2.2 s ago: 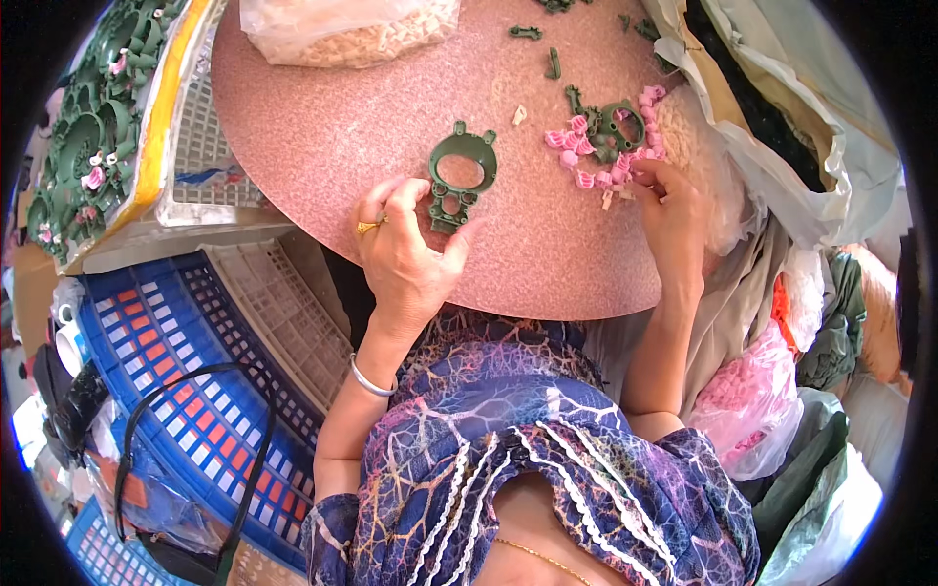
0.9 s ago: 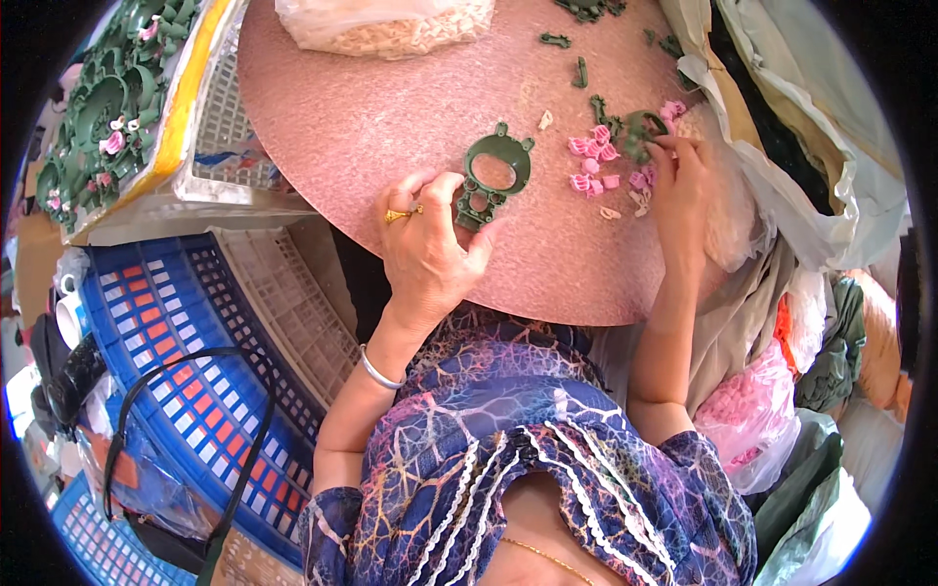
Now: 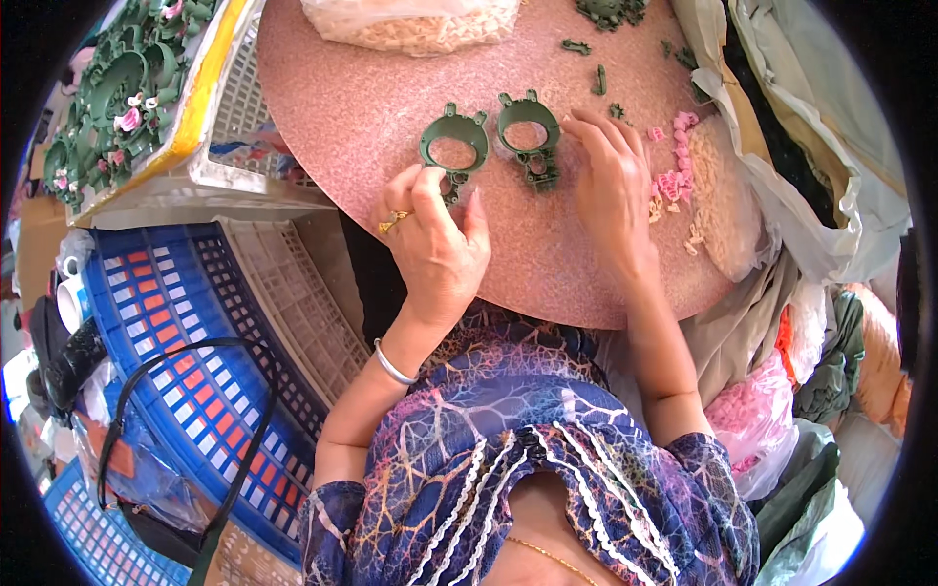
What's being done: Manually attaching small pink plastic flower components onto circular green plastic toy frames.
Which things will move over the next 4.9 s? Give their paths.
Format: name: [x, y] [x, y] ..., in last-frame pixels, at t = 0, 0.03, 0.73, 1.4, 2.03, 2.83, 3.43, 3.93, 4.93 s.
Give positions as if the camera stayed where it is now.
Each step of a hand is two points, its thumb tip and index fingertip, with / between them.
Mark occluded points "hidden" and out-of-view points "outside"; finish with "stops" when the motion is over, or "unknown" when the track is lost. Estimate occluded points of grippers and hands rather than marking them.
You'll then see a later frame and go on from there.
green bear-shaped toy frame: [453, 152] [454, 152] [469, 162] [467, 159] [467, 159] [475, 149] [483, 152] [414, 148] [412, 150]
small pink plastic flower: hidden hidden hidden hidden hidden [492, 183] [481, 144] [457, 169] [490, 218]
left hand: [468, 191]/[438, 167] [469, 190]/[439, 167] [513, 218]/[466, 175] [516, 217]/[459, 172] [511, 219]/[457, 185] [492, 209]/[455, 183] [501, 209]/[458, 189] [462, 199]/[400, 209] [447, 201]/[390, 210]
right hand: [586, 148]/[573, 125] [587, 146]/[572, 121] [593, 178]/[594, 148] [701, 133]/[701, 119] [644, 149]/[646, 138] [495, 198]/[503, 188] [515, 180]/[517, 173] [489, 151]/[466, 138] [511, 216]/[490, 193]

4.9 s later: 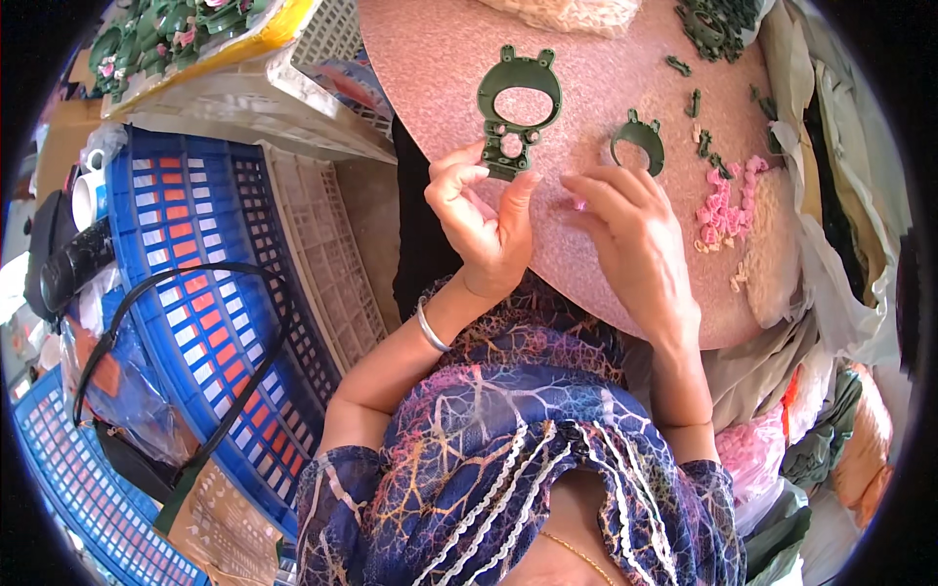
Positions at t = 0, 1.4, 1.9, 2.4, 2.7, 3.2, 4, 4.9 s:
green bear-shaped toy frame: [517, 113] [589, 130] [591, 133] [584, 129] [580, 127] [528, 62] stops
green bear-shaped toy frame: [636, 149] [636, 149] [636, 149] [636, 149] [636, 149] [636, 149] [636, 178] [634, 185]
small pink plastic flower: [577, 202] [574, 170] [577, 172] [570, 165] [567, 157] [495, 93] stops
small pink plastic flower: hidden hidden hidden hidden hidden [718, 205] [625, 209] [612, 209]
left hand: [536, 174]/[477, 166] [581, 202]/[541, 183] [582, 204]/[544, 189] [577, 200]/[546, 188] [580, 195]/[537, 175] [590, 198]/[554, 163] [602, 231]/[597, 191] [602, 236]/[590, 218]
right hand: [593, 206]/[578, 179] [598, 176]/[593, 121] [591, 178]/[589, 127] [593, 186]/[575, 134] [675, 183]/[667, 144] [707, 213]/[718, 204] [621, 219]/[638, 179] [624, 216]/[658, 148]

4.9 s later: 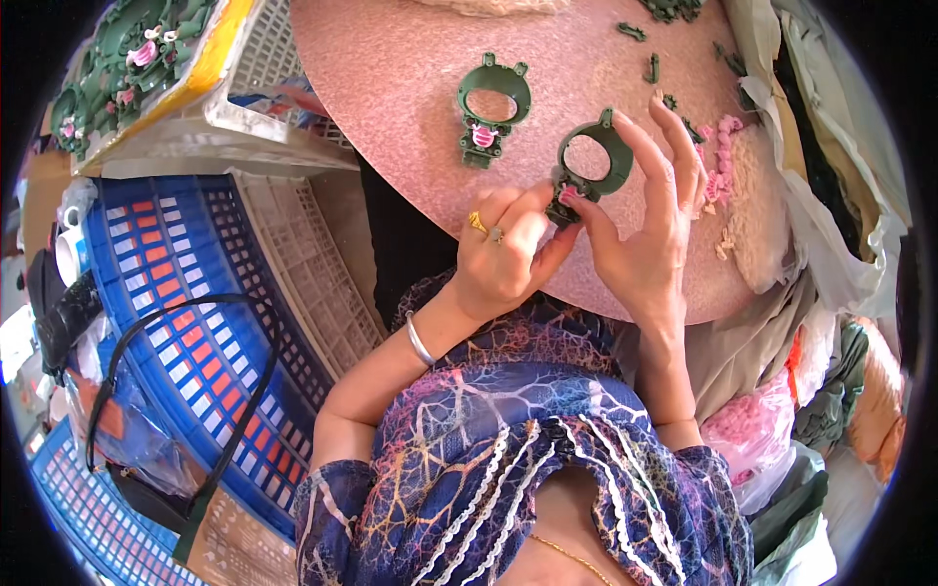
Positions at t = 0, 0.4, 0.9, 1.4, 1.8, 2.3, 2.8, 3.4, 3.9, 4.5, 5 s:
green bear-shaped toy frame: [589, 166] [571, 152] [571, 135] [534, 98] [555, 99] [510, 77] [496, 72] [489, 77] stops
green bear-shaped toy frame: hidden hidden hidden outside outside [642, 1] [661, 25] [590, 148] [606, 157] [601, 179] [605, 150]
small pink plastic flower: [567, 195] [557, 179] [550, 161] [505, 124] [510, 108] [479, 103] [474, 98] [466, 92] stops
small pink plastic flower: hidden hidden hidden hidden hidden hidden hidden hidden [702, 131] [587, 184] hidden
handful of small green plastic pieces: hidden hidden hidden hidden hidden [635, 22] [651, 12] [667, 22] stops
left hand: [568, 222]/[546, 206] [553, 207]/[530, 172] [543, 189]/[522, 159] [494, 154]/[468, 133] [525, 178]/[533, 146] [505, 169]/[521, 124] [490, 159]/[522, 112] [550, 207]/[553, 178] [557, 174]/[570, 141] [564, 207]/[569, 164] [562, 197]/[563, 159]
right hand: [587, 198]/[610, 122] [719, 175]/[723, 158] [671, 181]/[672, 166] [676, 161]/[680, 146] outside outside [644, 27]/[662, 14] [609, 89]/[598, 98] [709, 142]/[701, 116] [621, 195]/[599, 140] [610, 202]/[582, 142]

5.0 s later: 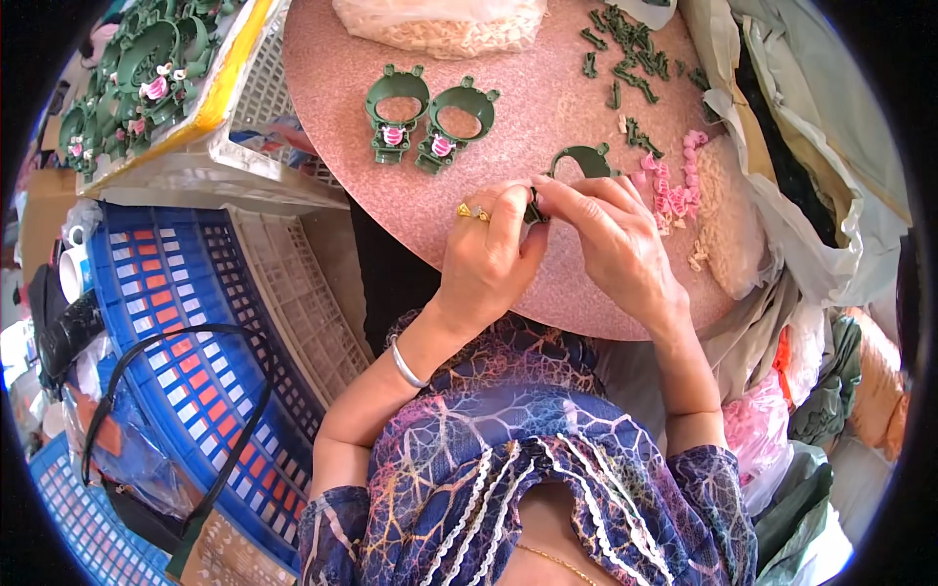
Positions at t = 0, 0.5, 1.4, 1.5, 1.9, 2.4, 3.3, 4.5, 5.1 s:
green bear-shaped toy frame: [569, 176] [566, 173] [488, 121] [489, 111] [484, 102] stops
green bear-shaped toy frame: hidden hidden hidden hidden outside [583, 119] [565, 165] [558, 167] [546, 162]
small pink plastic flower: hidden hidden [472, 142] [474, 134] hidden hidden [469, 122] stops
small pink plastic flower: hidden hidden hidden hidden hidden hidden [570, 182] [552, 189] [534, 188]
left hand: [533, 223]/[530, 188] [531, 223]/[524, 188] [475, 169]/[459, 141] [474, 164]/[456, 133] [507, 177]/[490, 147] [536, 191]/[504, 141] [533, 221]/[527, 205] [537, 218]/[532, 181] [537, 213]/[532, 178]
right hand: [578, 224]/[545, 170] [576, 236]/[545, 186] [674, 104]/[666, 68] [672, 85]/[671, 55] [588, 8]/outside [619, 138]/[593, 86] [578, 194]/[578, 178] [564, 191]/[565, 180] [568, 185]/[563, 173]

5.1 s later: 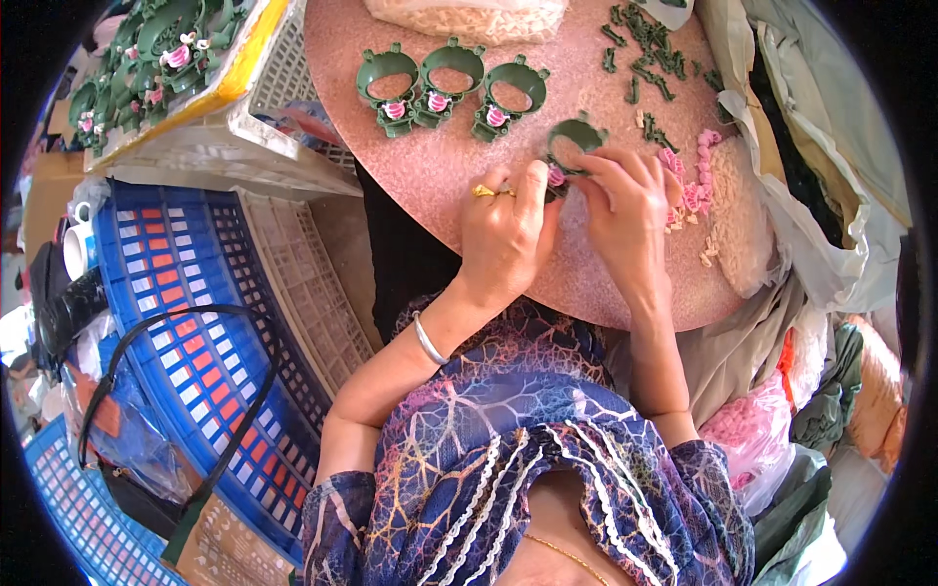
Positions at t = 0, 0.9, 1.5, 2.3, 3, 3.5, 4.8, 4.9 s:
green bear-shaped toy frame: [569, 151] [549, 126] stops
small pink plastic flower: [555, 176] [526, 149] stops
large woven sack: [806, 146] [817, 154] [816, 121] [820, 137] stops
handful of small green plastic pieces: [645, 47] [645, 47] [645, 47] [645, 47] [635, 48] outside [614, 4] [614, 4]
left hand: [556, 203]/[553, 167] [524, 204]/[507, 172] [515, 213]/[500, 184] [525, 221]/[518, 197] [722, 126]/[704, 74] [615, 25]/[621, 5] [670, 141]/[659, 117] [672, 126]/[669, 109]
right hand: [587, 176]/[583, 164] [756, 129]/[759, 128] [838, 128]/[846, 115] [765, 68]/[793, 63] [730, 71]/[751, 63] [729, 67]/[752, 60] [736, 86]/[767, 62] [720, 73]/[751, 43]

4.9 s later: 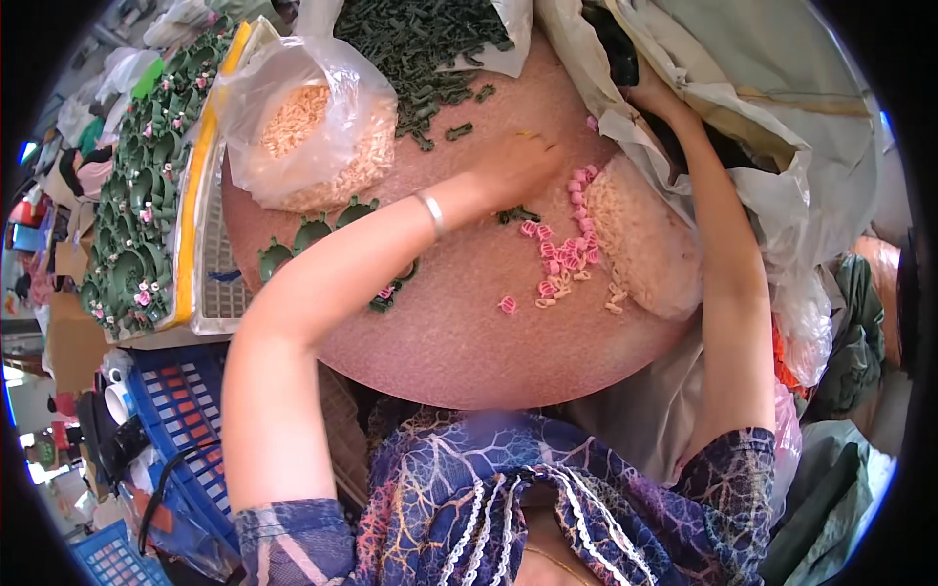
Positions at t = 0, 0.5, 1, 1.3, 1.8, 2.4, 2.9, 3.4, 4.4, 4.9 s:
bunch of green toy frames: hidden hidden hidden hidden hidden hidden hidden [681, 65] [461, 178] [434, 181]
left hand: [552, 177]/[545, 161] [584, 134]/[592, 118] [492, 115]/[491, 103] [442, 162]/[435, 153] [424, 148]/[428, 142] [337, 120]/[338, 105] [345, 135]/[347, 121] [379, 156]/[379, 132] [494, 299]/[507, 275] [468, 354]/[483, 333]
right hand: [599, 82]/[617, 28] [604, 81]/[638, 40] [630, 59]/[644, 49] [638, 55]/[649, 46] [630, 57]/[648, 44] [624, 68]/[635, 61] [628, 68]/[641, 55] [706, 46]/[703, 47] [459, 129]/[458, 134] [608, 69]/[628, 34]

